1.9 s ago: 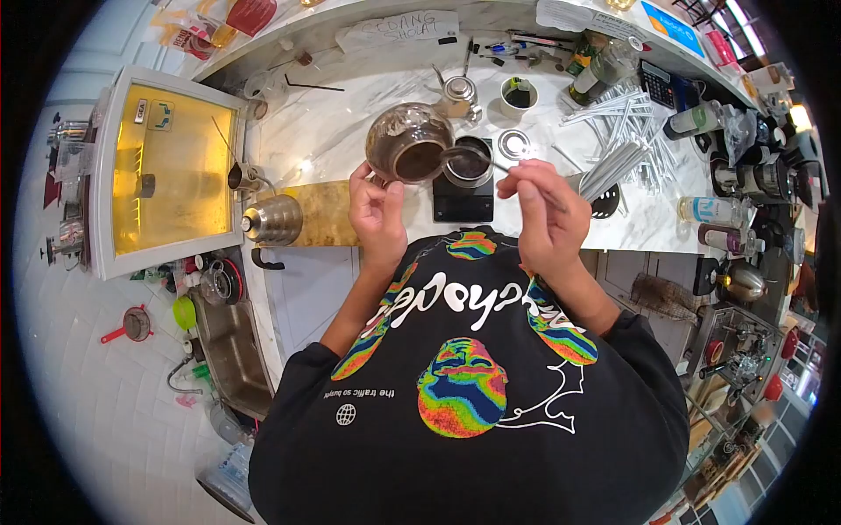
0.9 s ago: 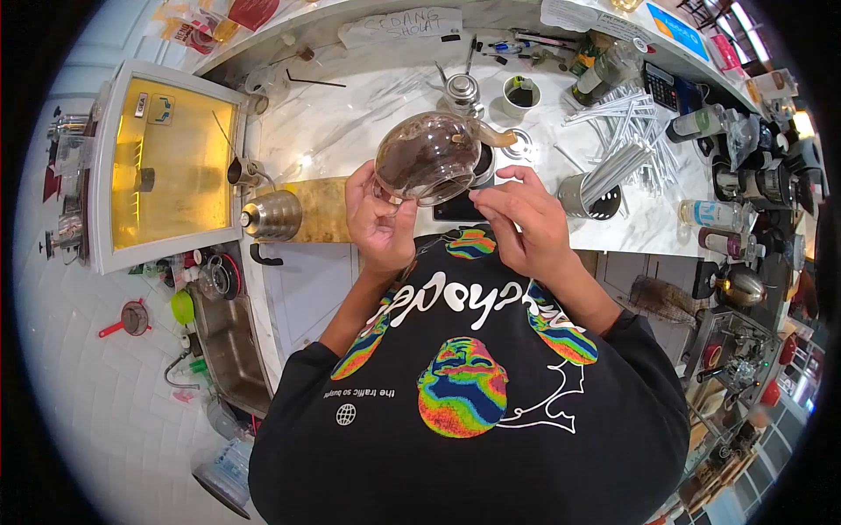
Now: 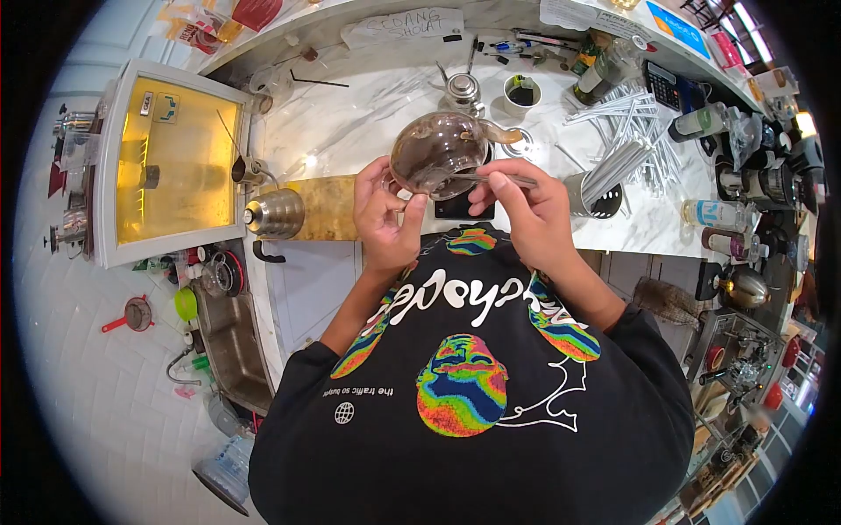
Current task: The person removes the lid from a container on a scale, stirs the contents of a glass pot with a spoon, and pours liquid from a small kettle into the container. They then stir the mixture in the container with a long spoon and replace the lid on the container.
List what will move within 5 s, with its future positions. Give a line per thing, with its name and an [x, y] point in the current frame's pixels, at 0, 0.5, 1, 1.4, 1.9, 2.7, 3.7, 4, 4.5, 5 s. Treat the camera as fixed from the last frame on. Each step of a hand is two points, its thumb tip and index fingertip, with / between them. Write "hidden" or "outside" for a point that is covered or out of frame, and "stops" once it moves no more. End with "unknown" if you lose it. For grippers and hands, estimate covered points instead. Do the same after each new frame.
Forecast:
glass teapot with coffee grounds: [438, 154] [425, 144] [404, 141] [403, 142] [414, 145] [395, 124] [403, 123] stops
metal spoon: [484, 177] [484, 159] [516, 145] [505, 140] [436, 139] [402, 107] stops
small steel gooseneck kettle: [461, 92] [461, 92] [461, 92] [461, 92] [461, 92] [461, 92] [461, 81] [468, 88] [484, 82] [533, 140]
left hand: [421, 193]/[404, 205] [413, 181]/[400, 197] [389, 171]/[387, 190] [388, 171]/[386, 191] [394, 173]/[391, 190] [380, 135]/[377, 150] [392, 138]/[390, 149] [392, 141]/[390, 147] [387, 166]/[376, 163] [404, 181]/[397, 176]
right hand: [494, 175]/[476, 171] [510, 154]/[492, 149] [537, 144]/[525, 138] [515, 155]/[510, 141] [451, 162]/[445, 144] [500, 110]/[505, 101] [471, 92]/[473, 112] [480, 95]/[479, 114] [510, 86]/[510, 107] [567, 144]/[569, 168]

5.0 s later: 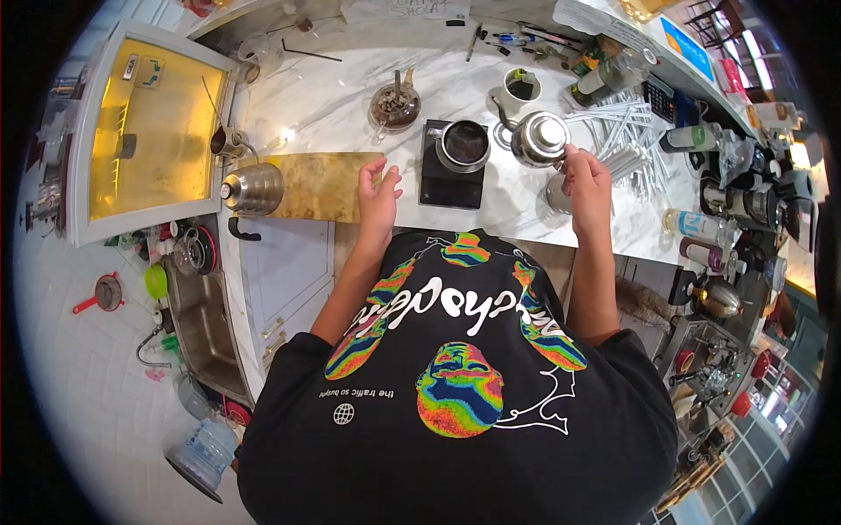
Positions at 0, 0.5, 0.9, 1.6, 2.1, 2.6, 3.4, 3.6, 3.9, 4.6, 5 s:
small steel gooseneck kettle: [540, 138] [533, 179] [524, 181] [506, 183] [502, 193] [499, 192] [503, 179] [512, 180] [516, 189] [506, 183] [505, 186]
left hand: [395, 164]/[386, 158] [415, 142]/[407, 128] [438, 131]/[436, 123] [444, 131]/[440, 129] stops
right hand: [569, 145]/[568, 169] [562, 183]/[555, 203] [556, 186]/[552, 205] [543, 193]/[541, 216] [540, 201]/[537, 220] [539, 199]/[535, 215] [545, 187]/[543, 202] [554, 188]/[549, 199] [555, 199]/[551, 210] [545, 190]/[542, 201] [545, 193]/[541, 205]

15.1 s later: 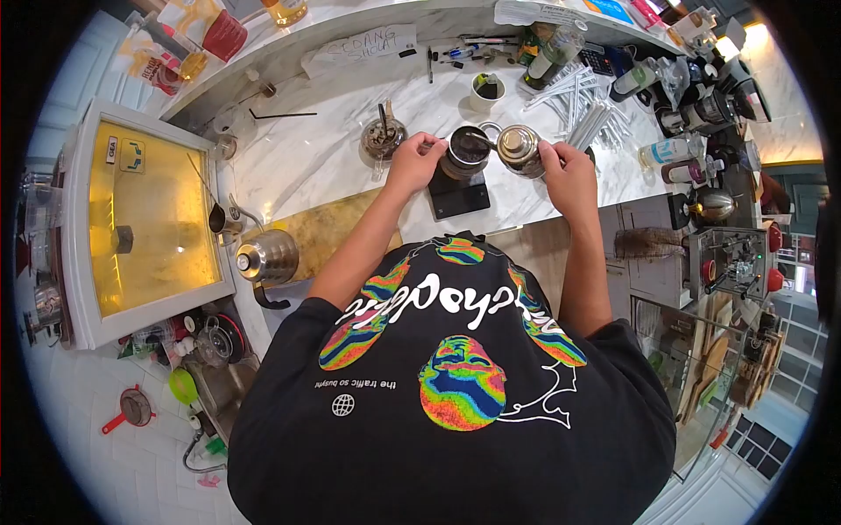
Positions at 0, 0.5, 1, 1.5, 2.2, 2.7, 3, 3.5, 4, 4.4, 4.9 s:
small steel gooseneck kettle: [519, 148] [520, 160] [527, 159] [536, 157] [531, 151] [531, 155] [522, 152] [525, 144] [528, 149] [526, 154] [534, 167]
right hand: [543, 141]/[544, 155] [545, 153]/[546, 164] [550, 153]/[550, 165] [560, 153]/[560, 163] [554, 145]/[555, 157] [554, 151]/[556, 162] [547, 147]/[546, 157] [549, 141]/[551, 154] [551, 145]/[554, 156] [551, 147]/[547, 165] [558, 164]/[554, 184]

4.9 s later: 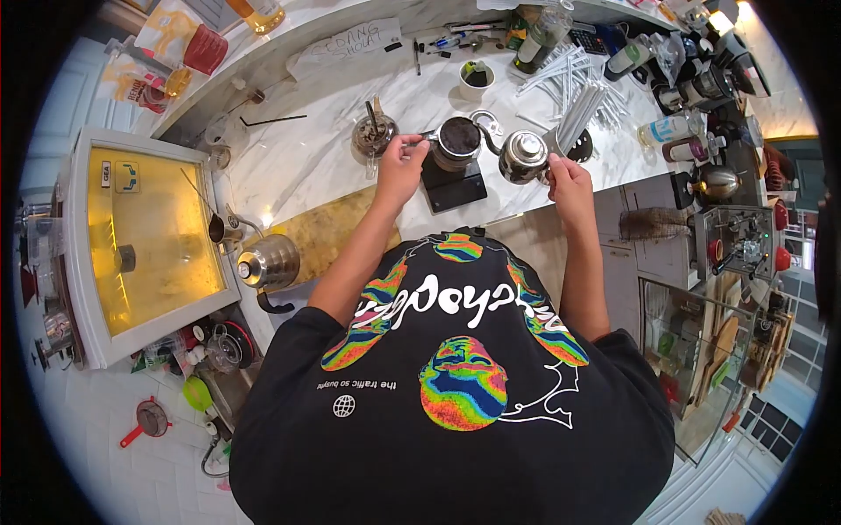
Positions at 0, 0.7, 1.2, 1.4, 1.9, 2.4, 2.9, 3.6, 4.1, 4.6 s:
small steel gooseneck kettle: [524, 156] [528, 150] [514, 151] stops
left hand: [427, 140]/[424, 139] [428, 190]/[424, 189] [430, 192]/[426, 189] [429, 191]/[425, 189] [433, 183]/[429, 184] [421, 174]/[418, 176] [429, 182]/[426, 183] [382, 225]/[382, 221] [263, 322]/[263, 313] [228, 337]/[229, 329]
right hand: [552, 150]/[549, 171] [547, 158]/[543, 173] [530, 157]/[526, 170] [525, 155]/[520, 169] [529, 157]/[529, 152] [518, 100]/[512, 95] [512, 118]/[506, 109] [458, 143]/[454, 110] [277, 189]/[274, 161] [212, 183]/[218, 171]

